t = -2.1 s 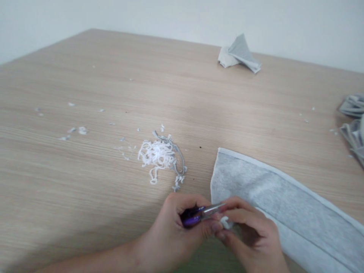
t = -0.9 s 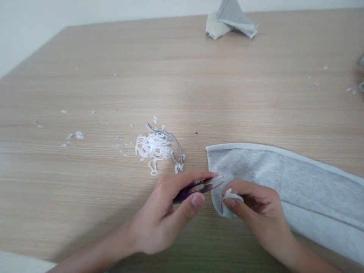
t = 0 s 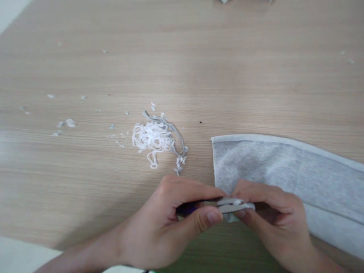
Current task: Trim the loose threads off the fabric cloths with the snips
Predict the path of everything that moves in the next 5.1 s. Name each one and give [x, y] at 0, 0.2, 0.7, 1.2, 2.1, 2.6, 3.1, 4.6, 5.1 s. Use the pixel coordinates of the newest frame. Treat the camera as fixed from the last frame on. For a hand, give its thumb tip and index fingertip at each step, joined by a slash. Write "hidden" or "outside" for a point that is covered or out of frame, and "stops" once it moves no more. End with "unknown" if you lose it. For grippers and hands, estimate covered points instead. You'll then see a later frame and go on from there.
purple thread snips: [213, 206] [213, 206] [213, 209] [212, 208] [205, 199] [179, 183] [109, 146] [106, 147] [165, 170]
heather gray hemmed cloth: [296, 188] [293, 186] [298, 191] [301, 194] [308, 195] [301, 193] [261, 206] [268, 194] [268, 206]
left hand: [223, 217]/[237, 205] [223, 217]/[231, 212] [223, 218]/[229, 212] [222, 218]/[227, 213] [221, 202]/[226, 215] [190, 190]/[197, 181] [123, 143]/[132, 132] [106, 150]/[123, 138] [172, 176]/[180, 158]
right hand: [231, 207]/[232, 210] [231, 206]/[233, 210] [233, 210]/[234, 214] [232, 209]/[231, 215] [229, 201]/[226, 207] [230, 220]/[218, 209] [262, 190]/[243, 183] [218, 143]/[217, 135] [225, 151]/[223, 147]

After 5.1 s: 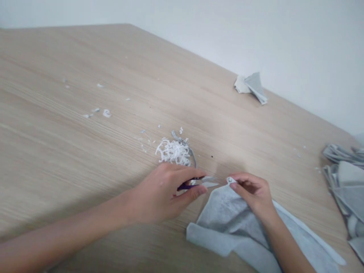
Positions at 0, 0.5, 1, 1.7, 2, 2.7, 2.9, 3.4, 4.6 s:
purple thread snips: [196, 183] [233, 189] [239, 192] [241, 192] [240, 192] [223, 186] [215, 177] [203, 162] [157, 139]
heather gray hemmed cloth: [262, 231] [268, 233] [266, 233] [267, 238] [267, 240] [269, 239] [266, 240] [259, 230] [259, 230]
left hand: [203, 189]/[208, 178] [239, 195]/[247, 180] [240, 201]/[243, 182] [239, 200]/[242, 183] [238, 201]/[240, 185] [228, 189]/[231, 183] [221, 180]/[224, 172] [210, 166]/[212, 158] [164, 140]/[169, 138]
right hand: [231, 185]/[230, 181] [240, 193]/[240, 189] [244, 195]/[246, 188] [242, 196]/[247, 188] [241, 197]/[246, 189] [235, 194]/[236, 188] [242, 204]/[231, 183] [244, 169]/[243, 166] [190, 144]/[179, 146]

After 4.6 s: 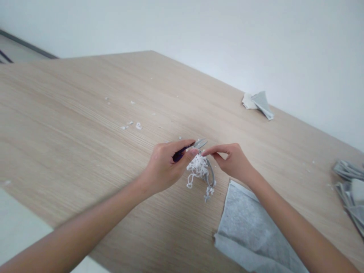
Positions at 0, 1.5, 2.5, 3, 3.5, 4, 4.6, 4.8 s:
purple thread snips: [189, 149] [202, 161] hidden hidden hidden [238, 203] [231, 182] [231, 180]
heather gray hemmed cloth: [267, 235] [267, 235] [267, 235] hidden hidden [308, 250] [287, 231] [292, 233]
left hand: [197, 151]/[197, 149] [201, 164]/[203, 163] unknown
right hand: [211, 154]/[201, 156] [310, 239]/[302, 225] unknown

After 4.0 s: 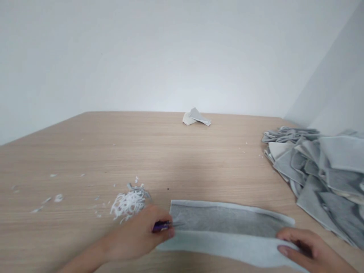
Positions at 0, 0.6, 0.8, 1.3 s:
purple thread snips: [165, 226] [173, 204] [175, 202] hidden
heather gray hemmed cloth: [230, 231] [229, 220] [231, 220] [226, 216]
left hand: [173, 228]/[165, 241] [179, 207]/[177, 196] [175, 211]/[174, 203] unknown

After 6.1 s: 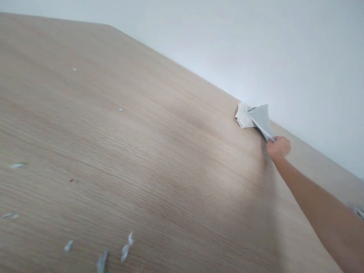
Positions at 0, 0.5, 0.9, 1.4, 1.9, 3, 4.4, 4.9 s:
light gray cloth: [260, 121] [330, 153] hidden hidden hidden hidden hidden hidden
right hand: [267, 137]/[269, 137] outside unknown

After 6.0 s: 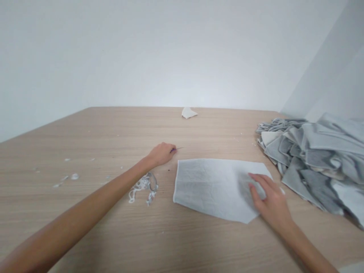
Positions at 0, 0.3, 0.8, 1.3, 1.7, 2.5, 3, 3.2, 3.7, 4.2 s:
purple thread snips: [175, 149] [165, 154] [170, 181] [175, 184] [173, 189] [175, 199] [173, 194] [173, 195] [166, 191] [176, 190]
light gray cloth: [225, 187] [225, 187] [226, 192] [224, 189] [221, 186] [220, 185] [217, 182] stops
left hand: [178, 154]/[176, 150] [169, 156]/[169, 159] [175, 195]/[178, 184] [184, 190]/[179, 197] [181, 189]/[174, 200] [180, 198]/[179, 203] [179, 193]/[178, 200] [178, 195]/[182, 195] [171, 191]/[180, 182] [176, 193]/[183, 181]
right hand: [251, 190]/[247, 178] [186, 213]/[183, 197] [188, 191]/[188, 187] [186, 203]/[188, 186] [194, 199]/[190, 188] [201, 196]/[192, 186] [198, 194]/[194, 193] [197, 195]/[191, 198] [197, 193]/[193, 199] [198, 192]/[193, 196]

